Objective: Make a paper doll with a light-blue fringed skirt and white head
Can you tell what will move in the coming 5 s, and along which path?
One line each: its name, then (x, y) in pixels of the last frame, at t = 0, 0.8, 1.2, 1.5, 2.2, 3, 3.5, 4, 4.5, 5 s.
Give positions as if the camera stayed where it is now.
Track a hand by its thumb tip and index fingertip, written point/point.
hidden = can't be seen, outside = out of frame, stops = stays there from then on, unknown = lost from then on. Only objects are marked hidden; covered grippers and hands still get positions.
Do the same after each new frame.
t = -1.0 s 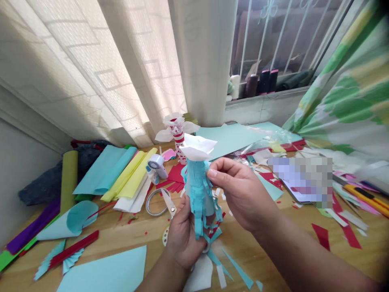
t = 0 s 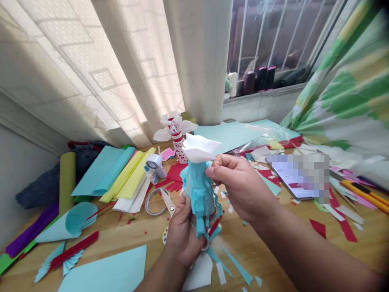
paper doll with light-blue fringed skirt and white head: (200, 184) (199, 185) (196, 183) (193, 177) (185, 166) (187, 168) (188, 170) (191, 175) (197, 184) (196, 185)
light-blue paper strip: hidden hidden hidden hidden (233, 257) (231, 238) (231, 226) (238, 224) (209, 182) (204, 183)
left hand: (195, 194)/(195, 186) (200, 196)/(201, 202) (197, 196)/(196, 199) unknown
right hand: (206, 169)/(222, 177) (201, 164)/(221, 171) (222, 163)/(228, 167) (243, 207)/(239, 209) (223, 229)/(225, 231) (240, 229)/(238, 229) (231, 227)/(231, 229) (236, 214)/(230, 201) (209, 171)/(215, 160) (203, 164)/(212, 157)

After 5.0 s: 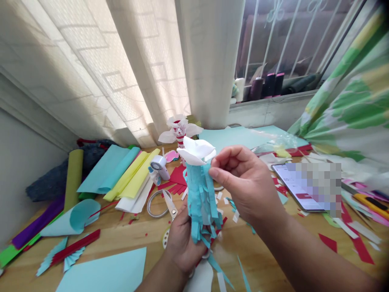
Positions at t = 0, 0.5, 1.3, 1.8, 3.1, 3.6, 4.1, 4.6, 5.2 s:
paper doll with light-blue fringed skirt and white head: (200, 189) (200, 189) (202, 189) (198, 194) hidden (212, 200) (214, 185) (208, 184) (188, 170)
light-blue paper strip: (210, 188) (211, 190) (216, 195) hidden hidden hidden hidden hidden hidden
left hand: (198, 199)/(199, 204) (200, 200)/(201, 206) (201, 200)/(200, 189) (204, 202)/(202, 211) unknown
right hand: (209, 169)/(219, 162) (209, 169)/(217, 164) (210, 169)/(218, 165) (204, 176)/(211, 154) (211, 188)/(210, 155) (212, 181)/(214, 142) (216, 162)/(224, 140) (203, 169)/(213, 140) (254, 214)/(250, 216)

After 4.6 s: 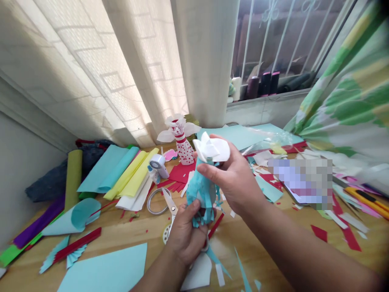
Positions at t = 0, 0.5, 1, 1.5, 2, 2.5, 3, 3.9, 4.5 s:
paper doll with light-blue fringed skirt and white head: (205, 180) (186, 168) (186, 168) (187, 170) (192, 171) (193, 172) (193, 173) (197, 177) (199, 181)
light-blue paper strip: hidden hidden hidden hidden hidden (234, 218) (236, 219) (251, 225) (235, 202)
left hand: (201, 200)/(200, 197) (191, 193)/(191, 196) (192, 196)/(191, 196) (194, 197)/(192, 201) (195, 196)/(193, 198) (193, 197)/(191, 197) (194, 199)/(195, 198) (195, 201)/(194, 200) (198, 200)/(195, 201)
right hand: (199, 166)/(210, 138) (250, 209)/(247, 211) (251, 214)/(250, 219) (256, 208)/(248, 207) (238, 217)/(238, 221) (235, 211)/(236, 211) (236, 207)/(236, 211) (241, 201)/(242, 207) (233, 194)/(234, 186)

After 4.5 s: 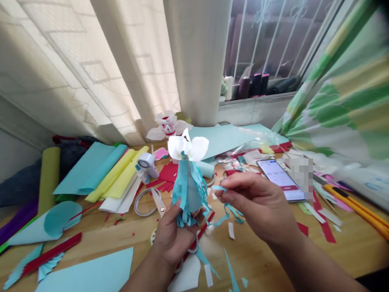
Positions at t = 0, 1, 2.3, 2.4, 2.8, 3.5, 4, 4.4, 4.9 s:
light-blue paper strip: (224, 203) (199, 180) (195, 178) stops
left hand: (186, 201)/(184, 202) (183, 198)/(183, 194) (184, 199)/(183, 190) (184, 199)/(183, 190) (184, 198)/(183, 189) (185, 198)/(183, 190) (185, 199)/(183, 189) (185, 199)/(182, 187) (185, 198)/(185, 190)
right hand: (222, 194)/(223, 186) (197, 175)/(200, 174) (196, 171)/(193, 168) (198, 171)/(195, 168) (199, 171)/(197, 169) (203, 170)/(203, 169) (202, 170)/(200, 169) (198, 170)/(193, 168) (198, 170)/(201, 167)

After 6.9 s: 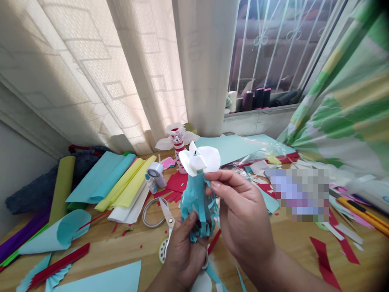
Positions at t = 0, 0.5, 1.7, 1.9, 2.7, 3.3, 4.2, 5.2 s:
paper doll with light-blue fringed skirt and white head: (197, 193) (198, 194) (193, 193) (193, 192) (203, 195) (206, 199) (203, 185) (306, 235)
light-blue paper strip: (210, 189) (212, 194) (203, 197) (202, 196) hidden hidden hidden hidden
left hand: (197, 210)/(196, 201) (197, 211)/(194, 201) (197, 210)/(194, 199) (197, 210)/(192, 199) (199, 211)/(199, 209) (200, 211)/(201, 213) (197, 209)/(196, 205) (257, 245)/(242, 213)
right hand: (211, 181)/(209, 175) (212, 180)/(209, 173) (210, 193)/(197, 178) (210, 195)/(196, 180) (205, 179)/(200, 164) (204, 179)/(203, 170) (239, 199)/(233, 186) (284, 221)/(270, 208)

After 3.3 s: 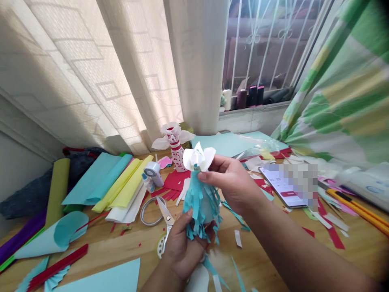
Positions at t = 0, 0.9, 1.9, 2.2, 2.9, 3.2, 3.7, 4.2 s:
paper doll with light-blue fringed skirt and white head: (201, 195) (198, 182) (291, 223) (309, 243) (283, 215) (278, 203) (254, 218) (217, 209)
left hand: (196, 207)/(197, 209) (192, 205)/(192, 201) (247, 235)/(234, 206) (279, 264)/(265, 231) (248, 249)/(250, 251) (225, 231)/(224, 224) (265, 207)/(252, 176) (212, 188)/(221, 180)
right hand: (197, 175)/(196, 167) (232, 194)/(227, 182) (270, 211)/(260, 200) (283, 225)/(264, 204) (269, 186)/(253, 176) (264, 175)/(249, 170) (243, 196)/(235, 192) (268, 187)/(249, 181)

